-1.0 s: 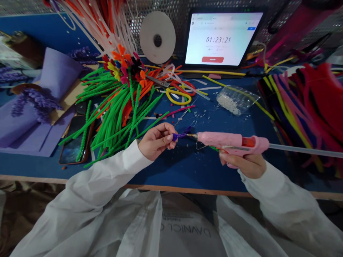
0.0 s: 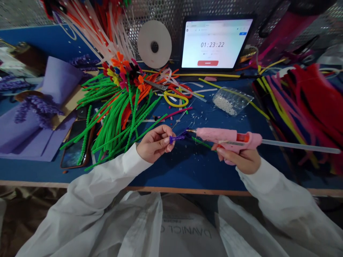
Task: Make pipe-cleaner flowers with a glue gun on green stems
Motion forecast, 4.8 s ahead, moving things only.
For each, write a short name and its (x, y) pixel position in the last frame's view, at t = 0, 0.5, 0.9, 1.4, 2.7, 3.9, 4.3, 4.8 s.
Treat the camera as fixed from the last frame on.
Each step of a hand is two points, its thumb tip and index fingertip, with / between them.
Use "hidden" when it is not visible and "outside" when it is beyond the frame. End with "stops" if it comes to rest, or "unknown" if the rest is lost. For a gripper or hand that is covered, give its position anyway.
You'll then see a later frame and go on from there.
pink glue gun: (229, 139) (243, 124) (235, 127) stops
purple pipe-cleaner petal: (175, 138) (166, 130) (166, 129) (167, 130) (172, 162) (171, 167) stops
purple flower on green stem: (188, 133) (188, 133) (188, 133) (188, 133) (174, 169) (172, 170) stops
left hand: (172, 140)/(170, 136) (165, 133)/(163, 129) (163, 132)/(162, 128) (165, 132)/(163, 128) (171, 156)/(174, 160) (175, 161)/(173, 170) stops
right hand: (218, 149)/(214, 150) (230, 136)/(224, 135) (225, 135)/(216, 125) (244, 151)/(253, 139) (198, 167)/(194, 169) (198, 168)/(192, 171) (198, 169)/(192, 170) (190, 171)/(178, 169)

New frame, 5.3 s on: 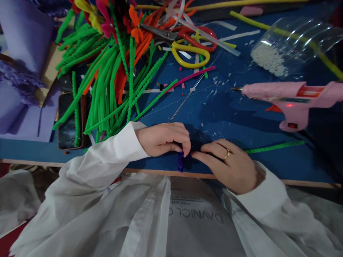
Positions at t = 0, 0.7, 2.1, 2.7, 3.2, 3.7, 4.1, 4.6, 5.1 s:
purple pipe-cleaner petal: (181, 155) (184, 154) (187, 168) (187, 176) (186, 176) (191, 168) (188, 154) (179, 166) (175, 163)
purple flower on green stem: (183, 161) (179, 189) hidden hidden hidden hidden hidden hidden hidden
left hand: (186, 149)/(186, 159) (187, 161)/(193, 152) (191, 176)/(192, 162) (196, 181)/(195, 171) (195, 180)/(195, 170) (193, 176)/(193, 161) (184, 164)/(187, 148) (173, 173)/(184, 154) (174, 189)/(188, 152)
right hand: (207, 155)/(192, 154) (211, 165)/(202, 154) (206, 168)/(211, 171) (207, 173)/(213, 176) (206, 172)/(211, 174) (205, 173)/(214, 174) (207, 170)/(214, 173) (207, 167)/(217, 174) (212, 164)/(219, 171)

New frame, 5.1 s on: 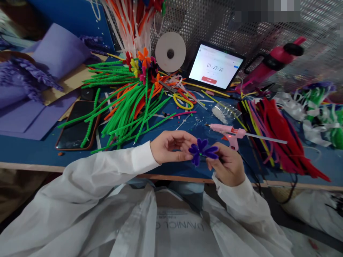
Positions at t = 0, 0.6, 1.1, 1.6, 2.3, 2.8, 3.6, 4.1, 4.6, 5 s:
purple flower on green stem: (203, 151) (197, 158) (195, 162) (198, 157) (202, 146) (207, 139) (200, 152) (195, 154) stops
left hand: (194, 161)/(198, 144) (194, 154)/(199, 147) (197, 156)/(201, 153) (195, 153)/(197, 149) (195, 151)/(195, 143) (193, 150)/(195, 144) (193, 155)/(196, 143) (193, 144)/(190, 145) (195, 145)/(187, 147) (195, 145)/(188, 148)
right hand: (205, 155)/(208, 160) (204, 160)/(208, 163) (202, 164)/(202, 160) (202, 160)/(204, 163) (206, 151)/(203, 153) (217, 142)/(212, 152) (206, 149)/(201, 158) (198, 161)/(193, 159) (201, 156)/(196, 162) (201, 157)/(193, 160)

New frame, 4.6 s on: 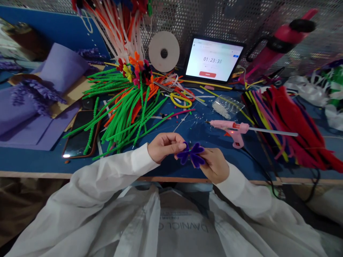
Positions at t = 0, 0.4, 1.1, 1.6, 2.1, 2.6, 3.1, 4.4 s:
purple flower on green stem: (191, 154) (192, 154) (197, 155) (194, 159) (195, 161) (195, 160) (194, 159) (196, 166)
left hand: (187, 146)/(182, 148) (187, 145)/(182, 149) (190, 159)/(188, 152) (189, 160)/(187, 157) (190, 162)/(188, 159) (187, 162)/(190, 159) (189, 160)/(190, 157) (191, 161)/(190, 161)
right hand: (195, 157)/(193, 162) (196, 158)/(190, 160) (198, 159)/(193, 168) (195, 163)/(192, 172) (199, 164)/(193, 171) (196, 161)/(191, 168) (198, 162)/(191, 169) (196, 165)/(192, 176)

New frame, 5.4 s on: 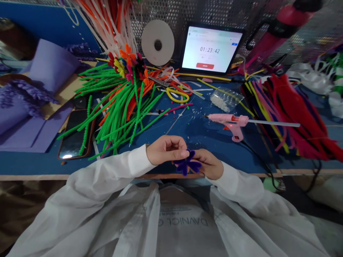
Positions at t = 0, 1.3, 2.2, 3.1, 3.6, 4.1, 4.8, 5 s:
purple flower on green stem: (188, 163) (194, 154) (190, 151) (188, 154) (187, 161) (190, 159) (188, 164) (188, 164)
left hand: (191, 155)/(183, 154) (191, 158)/(186, 160) (190, 151)/(184, 164) (193, 160)/(185, 159) (189, 146)/(181, 154) (183, 140)/(180, 150) (190, 151)/(181, 154) (190, 151)/(181, 155)
right hand: (190, 163)/(185, 171) (196, 156)/(189, 163) (192, 151)/(188, 157) (191, 156)/(185, 160) (189, 160)/(181, 169) (193, 161)/(184, 167) (190, 164)/(182, 171) (188, 164)/(182, 174)

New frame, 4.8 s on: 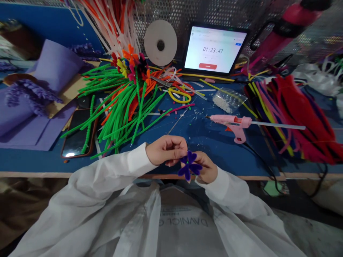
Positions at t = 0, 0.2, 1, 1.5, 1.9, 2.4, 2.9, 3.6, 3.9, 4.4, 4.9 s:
purple flower on green stem: (189, 166) (189, 165) (194, 160) (194, 154) (189, 158) (187, 159) (185, 158) (202, 154) (200, 165) hidden (182, 125)
left hand: (191, 153)/(182, 155) (192, 152)/(182, 155) (189, 154)/(188, 149) (187, 148)/(184, 147) (192, 153)/(180, 154) (192, 157)/(179, 156) (193, 157)/(179, 157) (191, 160)/(194, 150) (203, 181)/(201, 155) unknown
right hand: (191, 166)/(182, 172) (189, 165)/(183, 175) (197, 162)/(186, 167) (194, 156)/(186, 163) (190, 159)/(182, 167) (188, 160)/(180, 167) (186, 160)/(182, 169) (203, 160)/(190, 161) (205, 177)/(187, 167) (213, 196)/(206, 161) (243, 142)/(253, 131)

